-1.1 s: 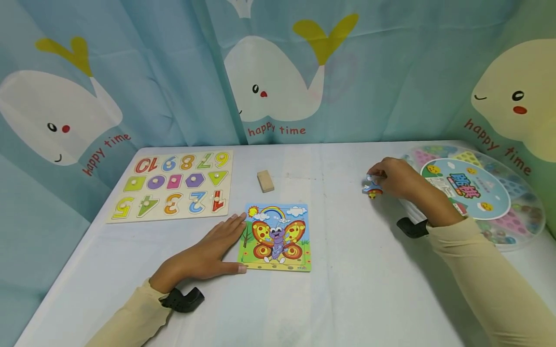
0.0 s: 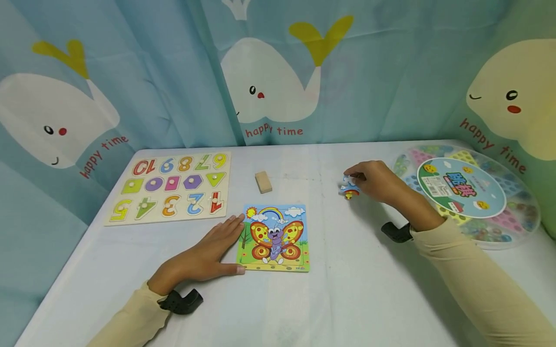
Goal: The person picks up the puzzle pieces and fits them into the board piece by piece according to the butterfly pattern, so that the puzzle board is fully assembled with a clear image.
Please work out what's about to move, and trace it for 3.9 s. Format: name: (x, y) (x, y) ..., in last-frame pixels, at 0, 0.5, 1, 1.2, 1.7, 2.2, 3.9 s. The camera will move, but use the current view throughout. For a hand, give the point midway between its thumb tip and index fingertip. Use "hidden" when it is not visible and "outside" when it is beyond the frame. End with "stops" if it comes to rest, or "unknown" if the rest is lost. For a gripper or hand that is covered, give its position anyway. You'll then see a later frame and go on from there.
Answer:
blue jigsaw puzzle piece: (349, 188) (332, 194) (318, 199) (312, 202) (302, 206) (293, 211) (294, 215)
right hand: (360, 178) (346, 182) (330, 189) (325, 191) (313, 197) (305, 203) (300, 217)

